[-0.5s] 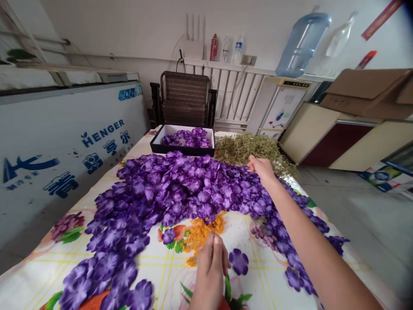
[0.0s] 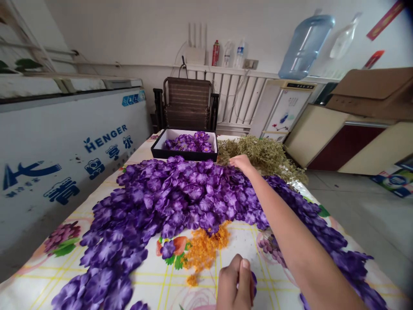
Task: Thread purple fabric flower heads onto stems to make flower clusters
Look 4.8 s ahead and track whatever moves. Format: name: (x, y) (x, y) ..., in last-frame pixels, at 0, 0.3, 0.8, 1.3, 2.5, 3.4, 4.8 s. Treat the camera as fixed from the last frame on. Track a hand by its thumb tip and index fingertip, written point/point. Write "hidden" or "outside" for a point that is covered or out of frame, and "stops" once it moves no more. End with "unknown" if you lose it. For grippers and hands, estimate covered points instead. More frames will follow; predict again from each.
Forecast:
green branched stem: hidden (247, 153) (262, 252) outside (233, 299) hidden hidden
small purple fabric flower head: (168, 250) (168, 250) (168, 250) (168, 250) (168, 250) (168, 250) (239, 266)
right hand: (229, 155)/(229, 155) (247, 140)/(244, 143) (306, 215)/(289, 251) (298, 266)/(282, 295) (253, 246)/(242, 244) (243, 238)/(235, 235) (255, 275)/(254, 281)

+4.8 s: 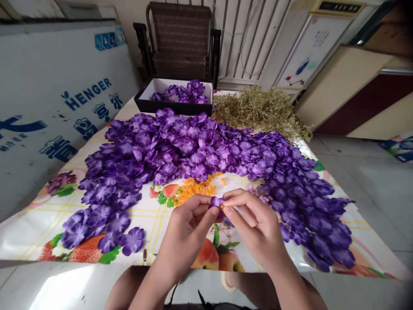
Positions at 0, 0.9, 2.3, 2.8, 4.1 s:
small purple fabric flower head: (217, 203) (216, 204) (221, 195) (231, 193) (251, 189)
left hand: (220, 207)/(222, 209) (215, 204)/(213, 203) (224, 199)/(225, 200) (202, 187)/(203, 185) (223, 187)/(212, 201)
right hand: (228, 207)/(226, 211) (237, 196)/(236, 196) (225, 197)/(224, 203) (229, 189)/(229, 192) (248, 186)/(246, 186)

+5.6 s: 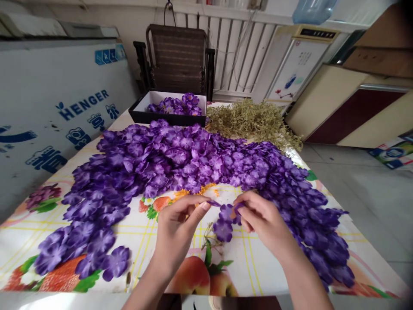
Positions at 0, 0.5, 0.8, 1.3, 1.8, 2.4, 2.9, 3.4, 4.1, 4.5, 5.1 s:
green branched stem: (214, 240) (214, 240) (214, 240) (213, 242) (213, 243) (221, 257) (214, 254) (211, 242) (213, 270) outside outside
small purple fabric flower head: (239, 209) (226, 214) (221, 211) (227, 218) (231, 215) (236, 229) (228, 225) (226, 241) (224, 265) (226, 297) (216, 290)
purple fabric flower head: (212, 204) (224, 221) (221, 217) (226, 221) (230, 217) (235, 231) (228, 227) (226, 242) (224, 267) (225, 299) (216, 292)
left hand: (209, 203)/(209, 203) (217, 217)/(214, 201) (218, 213)/(219, 219) (217, 224)/(227, 221) (209, 236)/(210, 239) (219, 239)/(219, 252) (215, 235)/(220, 241) (212, 232)/(222, 235) (214, 253)/(217, 264) (213, 278)/(215, 295) (213, 280)/(207, 298)
right hand: (237, 207)/(236, 208) (232, 223)/(231, 228) (227, 220)/(224, 223) (226, 219)/(222, 211) (232, 212)/(230, 211) (234, 227)/(236, 221) (226, 227)/(227, 224) (222, 239)/(226, 237) (227, 248)/(228, 270) (235, 273)/(231, 308) (211, 274)/(227, 294)

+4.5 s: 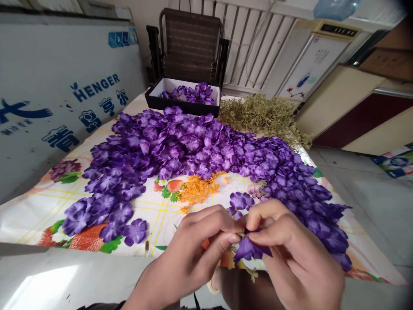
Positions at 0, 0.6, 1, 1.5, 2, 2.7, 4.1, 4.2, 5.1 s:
green branched stem: (245, 254) (242, 260) (232, 221) (226, 217) (222, 212) (223, 208) (186, 206) (187, 208) hidden
small purple fabric flower head: (250, 248) (241, 244) (228, 200) (220, 202) (228, 191) (227, 186) (207, 217) (204, 220) hidden
purple fabric flower head: (250, 250) (241, 245) (227, 202) (219, 203) (227, 192) (227, 187) (206, 218) (203, 221) hidden
left hand: (237, 236)/(240, 247) (236, 238)/(232, 250) (226, 201)/(224, 216) (224, 201)/(220, 214) (216, 210)/(221, 212) (220, 201)/(223, 209) (200, 178)/(195, 191) (201, 180)/(197, 191) (210, 200)/(207, 217)
right hand: (257, 233)/(259, 253) (237, 232)/(252, 246) (236, 202)/(237, 188) (225, 199)/(231, 206) (231, 194)/(241, 183) (227, 187)/(232, 180) (240, 186)/(238, 181) (251, 185)/(248, 182) (237, 179)/(231, 181)

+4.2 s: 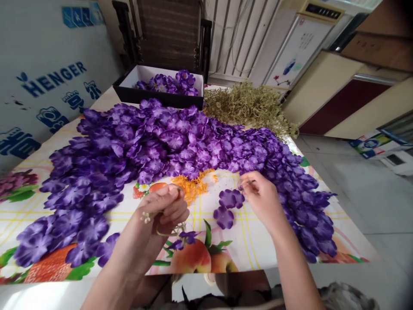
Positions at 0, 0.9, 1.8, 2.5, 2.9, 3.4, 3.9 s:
green branched stem: (164, 226) hidden hidden (86, 285) (106, 265) hidden hidden
small purple fabric flower head: (185, 239) hidden (177, 235) hidden hidden hidden hidden
purple fabric flower head: (109, 248) (109, 248) (109, 248) (111, 254) (124, 231) hidden hidden
orange flower stamen: hidden hidden (246, 189) (207, 190) (202, 194) (211, 194) (213, 193)
left hand: (181, 189)/(176, 204) (195, 208)/(192, 228) (216, 225)/(216, 226) (109, 250)/(108, 247) (120, 226)/(117, 231) (147, 186)/(139, 185) (132, 190)/(132, 194)
right hand: (240, 184)/(236, 181) (225, 178)/(219, 181) (246, 181)/(246, 182) (212, 181)/(212, 181) (206, 186)/(207, 187) (215, 186)/(216, 188) (216, 186)/(217, 188)

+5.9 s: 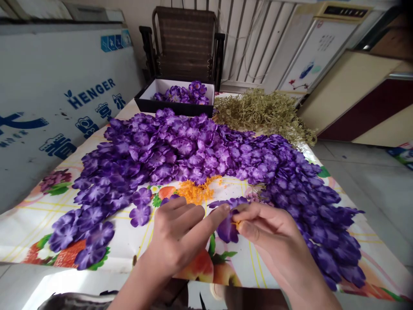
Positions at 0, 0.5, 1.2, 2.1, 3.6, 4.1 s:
purple fabric flower head: (228, 231) (228, 231) (228, 231) (213, 217) (231, 212) (225, 229)
small purple fabric flower head: (226, 209) (216, 209) (249, 197) (234, 203) (233, 209) (226, 229)
left hand: (210, 219)/(225, 210) (204, 221)/(217, 210) (204, 202)/(207, 208) (213, 214)/(212, 224) (217, 208)/(223, 218) (218, 221)/(216, 234)
right hand: (234, 225)/(237, 222) (217, 219)/(227, 231) (243, 197)/(240, 195) (231, 199)/(231, 200) (234, 211)/(234, 213) (230, 222)/(229, 232)

